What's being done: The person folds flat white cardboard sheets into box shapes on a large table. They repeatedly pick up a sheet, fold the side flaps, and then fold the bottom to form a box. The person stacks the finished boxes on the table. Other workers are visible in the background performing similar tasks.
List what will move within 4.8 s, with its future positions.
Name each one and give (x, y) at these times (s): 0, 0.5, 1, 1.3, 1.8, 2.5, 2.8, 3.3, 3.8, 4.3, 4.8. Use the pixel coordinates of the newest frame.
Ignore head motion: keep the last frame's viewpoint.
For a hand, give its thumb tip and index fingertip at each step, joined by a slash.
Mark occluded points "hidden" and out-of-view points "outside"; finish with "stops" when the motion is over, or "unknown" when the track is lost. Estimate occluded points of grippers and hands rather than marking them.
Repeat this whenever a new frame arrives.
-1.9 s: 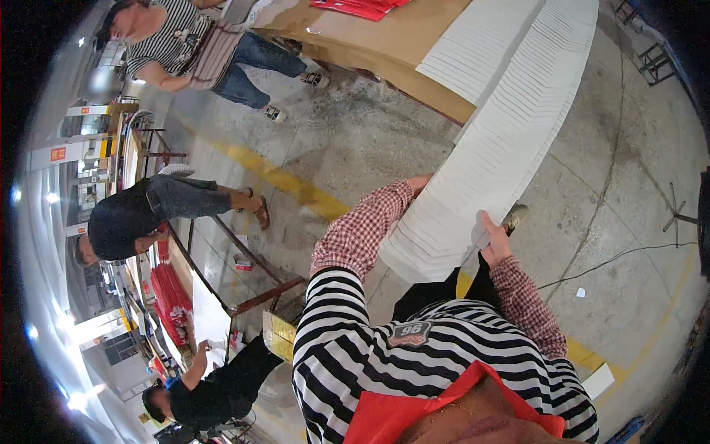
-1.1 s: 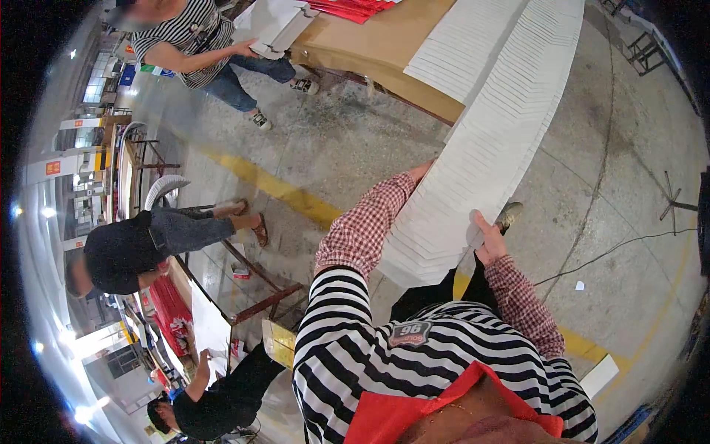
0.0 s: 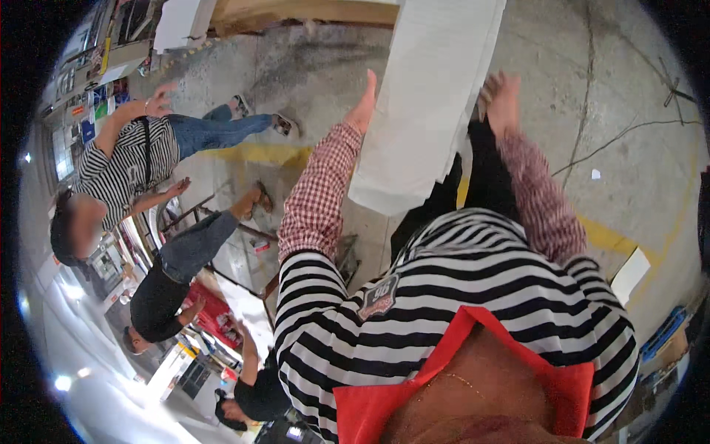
long fanned row of white cardboard blanks: (444, 50) (431, 84) (430, 45) (439, 50) (437, 56) (435, 74) (426, 37) outside stops
left hand: (373, 70)/(406, 81) (359, 117)/(393, 122) (358, 116)/(390, 120) (369, 95)/(399, 100) (373, 97)/(402, 100) (369, 135)/(392, 134) (354, 147)/(383, 147) (356, 127)/(368, 134) outside outside outside
right hand: (514, 77)/(492, 72) (513, 76)/(490, 74) (503, 96)/(480, 95) (510, 31)/(491, 31) (501, 37)/(485, 36) (502, 79)/(481, 76) (499, 89)/(469, 85) (484, 87)/(450, 95) outside outside outside

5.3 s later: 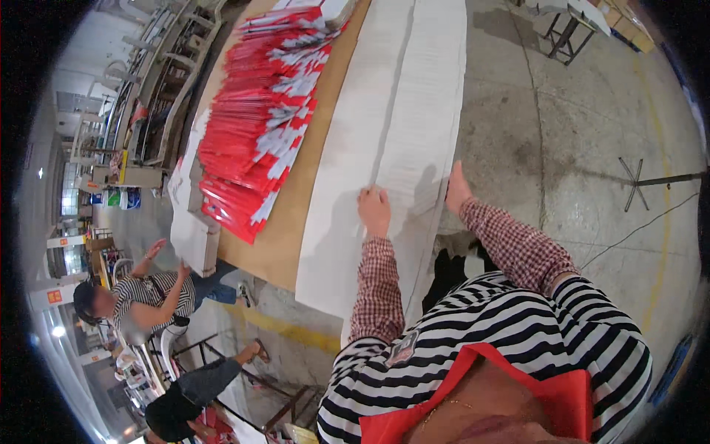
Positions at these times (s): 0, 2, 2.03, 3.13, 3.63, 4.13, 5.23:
left hand: (382, 192)/(374, 186) (408, 43)/(405, 50) (408, 45)/(406, 51) (412, 52)/(409, 57) (420, 14)/(418, 20) outside outside
right hand: (458, 157)/(437, 160) (483, 53)/(474, 74) (483, 58)/(474, 78) (480, 65)/(475, 89) (480, 3)/(463, 12) (536, 12)/(530, 21) (597, 2)/(603, 13)

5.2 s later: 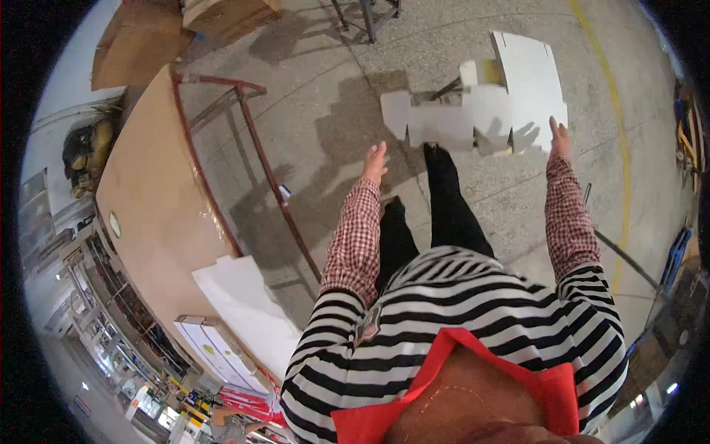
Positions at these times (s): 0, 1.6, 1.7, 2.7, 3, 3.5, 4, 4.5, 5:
stack of die-cut white cardboard blanks: (488, 113) (499, 150) (498, 148) (486, 128) (482, 127) (476, 131) (481, 128) (542, 120) (511, 113)
left hand: (385, 142)/(379, 146) (380, 104)/(384, 118) (380, 103)/(385, 117) (357, 133)/(357, 136) (351, 128)/(349, 132) (350, 129)/(345, 132) (403, 107)/(384, 109) (595, 50)/(561, 26) (512, 48)/(474, 37)
right hand: (554, 121)/(561, 124) (566, 93)/(571, 105) (568, 93)/(572, 105) (558, 81)/(571, 90) (557, 79)/(567, 93) (557, 79)/(568, 93) (557, 80)/(564, 92) (594, 82)/(585, 93) (569, 82)/(569, 101)

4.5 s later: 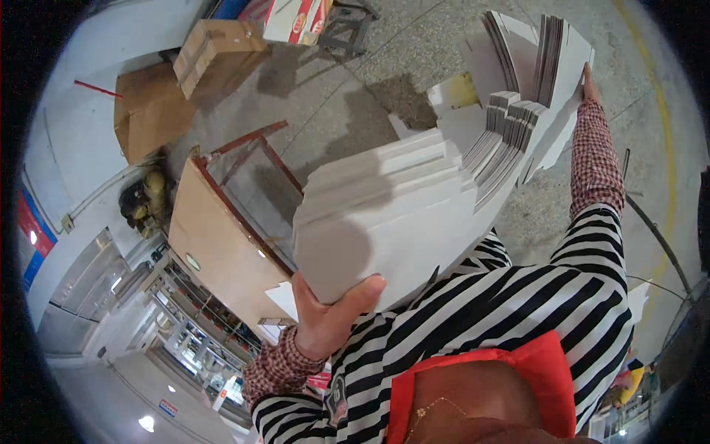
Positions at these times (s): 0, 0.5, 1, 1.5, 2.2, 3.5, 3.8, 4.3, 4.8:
stack of die-cut white cardboard blanks: (494, 172) (471, 160) (467, 156) (504, 189) (499, 394) (245, 355) (205, 333) (221, 274) (240, 249)
left hand: (379, 284)/(361, 261) (366, 237)/(351, 217) (374, 237)/(360, 219) (366, 310)/(371, 253) outside (282, 389)/(272, 379) (242, 360)/(237, 362) (268, 314)/(267, 313) (284, 296)/(290, 296)
right hand: (585, 62)/(580, 72) (556, 66)/(566, 81) (562, 74)/(578, 86) (627, 129)/(621, 130) unknown

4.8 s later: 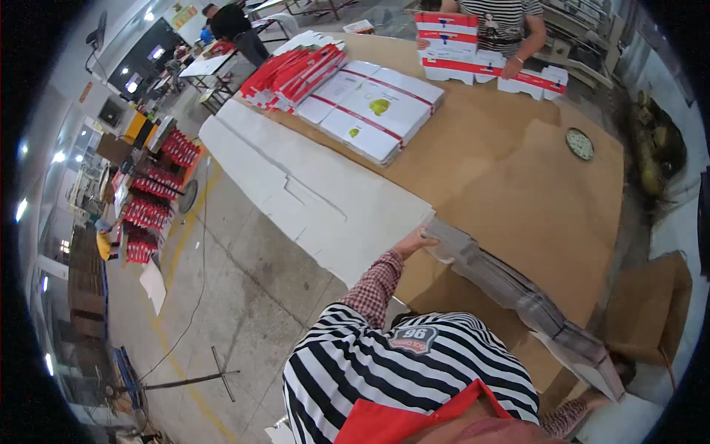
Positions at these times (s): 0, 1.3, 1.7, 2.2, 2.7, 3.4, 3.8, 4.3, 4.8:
stack of die-cut white cardboard blanks: (521, 297) (493, 322) (397, 305) (222, 197) (202, 152) stops
left hand: (437, 243)/(436, 221) (400, 240)/(401, 242) (260, 264)/(284, 244) (180, 166)/(189, 164) (197, 120)/(204, 121) (222, 118)/(226, 121) stops

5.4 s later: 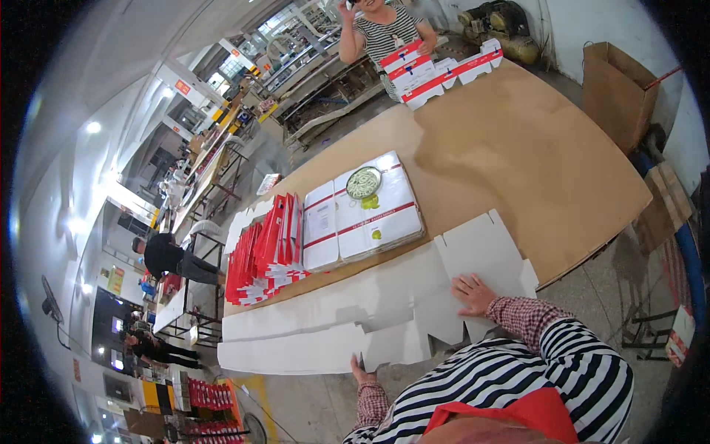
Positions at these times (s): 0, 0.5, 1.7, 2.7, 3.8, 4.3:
stack of die-cut white cardboard blanks: (438, 316) (431, 318) (457, 302) (433, 312) (439, 321) (439, 319)
left hand: (352, 356)/(361, 350) (354, 356)/(361, 350) (409, 345)/(387, 338) (354, 353)/(358, 350) (384, 365)/(373, 356) (370, 353)/(360, 350)
right hand: (459, 313)/(453, 288) (459, 314)/(454, 288) (484, 299)/(475, 276) (487, 301)/(483, 276) (504, 308)/(497, 283) (509, 300)/(502, 274)

